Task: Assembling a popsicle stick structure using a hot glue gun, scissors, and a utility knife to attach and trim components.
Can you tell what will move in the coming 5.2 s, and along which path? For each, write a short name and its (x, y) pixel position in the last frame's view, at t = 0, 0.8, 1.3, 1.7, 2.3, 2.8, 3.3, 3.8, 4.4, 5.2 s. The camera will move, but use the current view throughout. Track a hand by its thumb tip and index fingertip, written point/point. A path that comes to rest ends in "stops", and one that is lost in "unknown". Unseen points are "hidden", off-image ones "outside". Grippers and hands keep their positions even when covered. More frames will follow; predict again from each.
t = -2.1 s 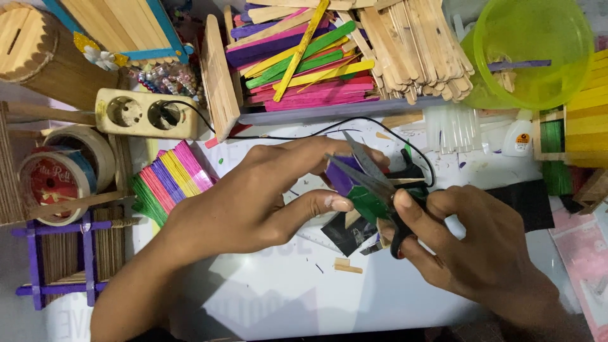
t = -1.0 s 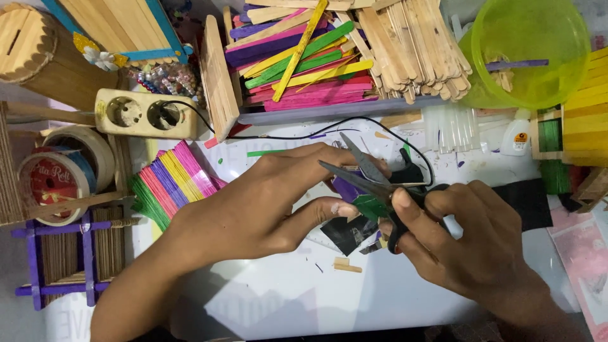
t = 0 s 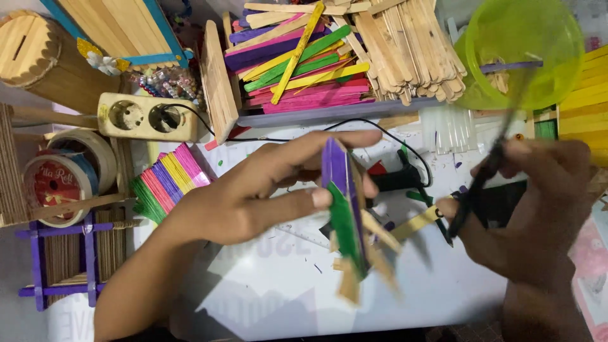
black-handled scissors: (492, 161) (511, 183) (490, 155) stops
purple and green popsicle stick model plane: (346, 214) (297, 212) (306, 224) (334, 220) (345, 212) (359, 208) (361, 206) (361, 212) stops
cream-yellow utility knife: (414, 225) (414, 225) (414, 225) (471, 220) (508, 176) (512, 236) (460, 199) (459, 205) (470, 211) (477, 193)
left hand: (332, 198)/(372, 137) (335, 180)/(377, 149) (330, 212)/(384, 155) (344, 230)/(369, 187) (363, 249)/(374, 170) (368, 208)/(394, 152) (364, 229)/(393, 166) (361, 229)/(401, 168) (364, 228)/(403, 167) (364, 232)/(407, 175)
right hand: (446, 196)/(506, 152) (537, 223)/(525, 227) (427, 220)/(404, 208) (486, 224)/(486, 194) (495, 176)/(469, 142) (466, 211)/(473, 152) (439, 200)/(416, 205) (445, 204)/(414, 213) (468, 219)/(428, 221) (488, 196)/(434, 197)

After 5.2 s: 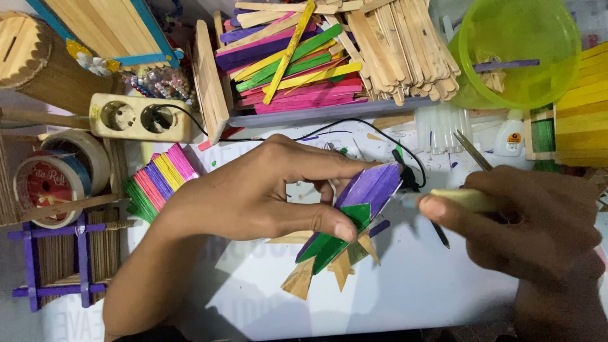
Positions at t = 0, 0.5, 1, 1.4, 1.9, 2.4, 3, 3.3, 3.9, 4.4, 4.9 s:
cream-yellow utility knife: (456, 199) (445, 211) (449, 221) (450, 205) (457, 207) (436, 216) (457, 208) (436, 215) (437, 218) (456, 213) (436, 221)
left hand: (351, 236)/(396, 177) (351, 238)/(395, 176) (355, 236)/(400, 175) (356, 236)/(396, 184) (353, 232)/(396, 178) (354, 233)/(393, 181) (354, 231)/(397, 177) (357, 232)/(391, 191) (355, 233)/(398, 175) (357, 234)/(399, 169) (357, 233)/(399, 182)
right hand: (482, 197)/(426, 199) (468, 216)/(412, 214) (473, 237)/(421, 226) (470, 205)/(414, 209) (491, 229)/(429, 209) (461, 219)/(400, 222) (455, 277)/(433, 206) (458, 213)/(399, 219) (467, 223)/(403, 225) (483, 243)/(427, 208) (462, 214)/(400, 225)

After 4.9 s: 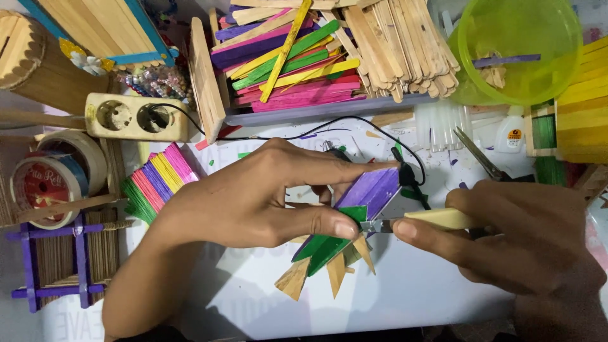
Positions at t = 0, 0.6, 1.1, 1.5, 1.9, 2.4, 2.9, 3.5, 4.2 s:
purple and green popsicle stick model plane: (345, 220) (345, 234) (342, 224) (342, 218) (337, 223) (339, 222) (338, 225) (346, 224) (344, 229)
cream-yellow utility knife: (435, 220) (494, 186) (441, 214) (447, 203) (478, 198) (432, 222) (456, 202) (447, 214) (475, 183)
right hand: (461, 213)/(399, 224) (496, 241)/(473, 177) (469, 216)/(407, 218) (483, 223)/(413, 203) (467, 203)/(476, 218) (456, 236)/(395, 227) (485, 232)/(424, 199) (470, 227)/(414, 218) (486, 191)/(460, 194)

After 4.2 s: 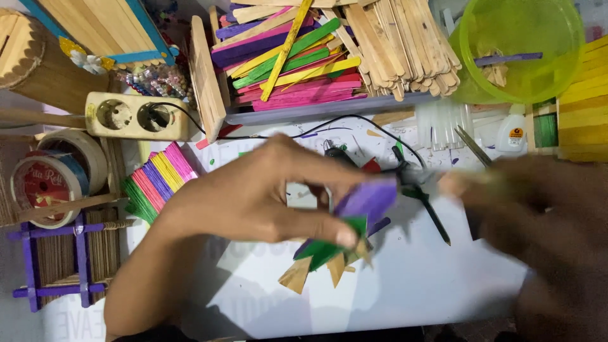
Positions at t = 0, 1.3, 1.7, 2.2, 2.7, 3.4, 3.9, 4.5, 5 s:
purple and green popsicle stick model plane: (346, 227) (310, 204) (317, 206) (339, 210) (346, 221) (356, 228) (354, 224) (346, 226) (346, 228)
cream-yellow utility knife: (477, 181) (471, 174) (450, 186) (446, 196) (441, 204) (448, 215) (453, 204) (511, 181) (442, 222)
left hand: (356, 239)/(395, 189) (337, 160)/(390, 156) (352, 175)/(389, 164) (363, 200)/(387, 177) (366, 220)/(383, 195) (370, 240)/(396, 205) (370, 229)/(392, 199) (360, 232)/(393, 207) (360, 226)/(398, 191)
right hand: (487, 189)/(462, 192) (475, 188)/(463, 140) (450, 189)/(421, 187) (430, 199)/(405, 205) (429, 209)/(398, 215) (445, 224)/(407, 223) (460, 221)/(411, 214) (491, 188)/(507, 206) (408, 223)/(416, 225)

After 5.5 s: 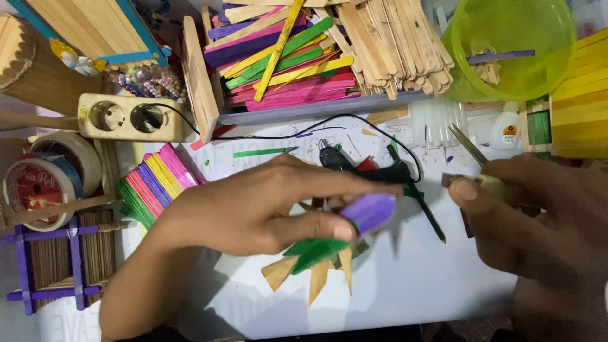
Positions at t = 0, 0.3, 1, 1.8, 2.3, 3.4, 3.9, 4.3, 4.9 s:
purple and green popsicle stick model plane: (334, 235) (325, 207) (333, 193) (343, 219) (320, 232) (342, 113) (362, 115) (399, 144) (398, 133)
cream-yellow utility knife: (492, 186) (487, 180) (451, 203) (447, 206) (475, 211) (444, 182) (451, 185) (449, 179) (445, 180)
left hand: (350, 234)/(398, 195) (345, 188)/(394, 168) (356, 201)/(401, 173) (356, 218)/(393, 166) (352, 206)/(392, 182) (382, 169)/(385, 146) (381, 177)/(387, 161) (389, 197)/(387, 203) (360, 162)/(395, 167)
right hand: (491, 203)/(466, 184) (469, 196)/(460, 180) (432, 204)/(413, 211) (454, 228)/(410, 213) (429, 239)/(433, 165) (402, 192)/(410, 170) (395, 211)/(412, 178) (396, 205)/(420, 187) (395, 178)/(396, 152)

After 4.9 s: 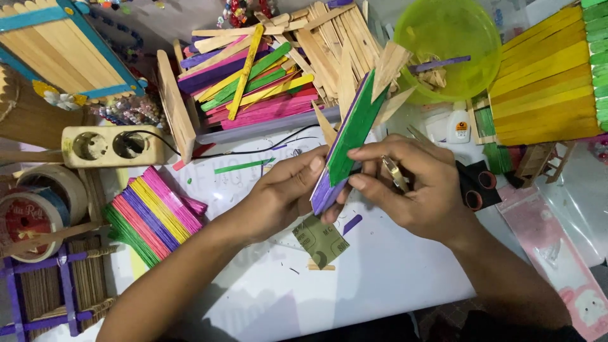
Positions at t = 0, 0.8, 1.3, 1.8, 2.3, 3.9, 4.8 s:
purple and green popsicle stick model plane: (351, 138) (352, 145) (361, 147) (354, 126) (301, 144) (293, 143) (302, 163)
cream-yellow utility knife: (395, 175) (396, 186) (391, 217) (413, 196) (415, 182) (396, 202) (413, 189)
left hand: (321, 166)/(354, 168) (325, 178)/(366, 171) (326, 169)/(354, 189) (330, 177)/(351, 148) (341, 184)/(353, 164) (342, 183)/(339, 165) (321, 174)/(343, 169)
right hand: (354, 177)/(353, 154) (356, 183)/(354, 165) (358, 187)/(359, 176) (364, 194)/(367, 167) (364, 185)/(373, 156) (360, 187)/(358, 175) (363, 179)/(371, 165)

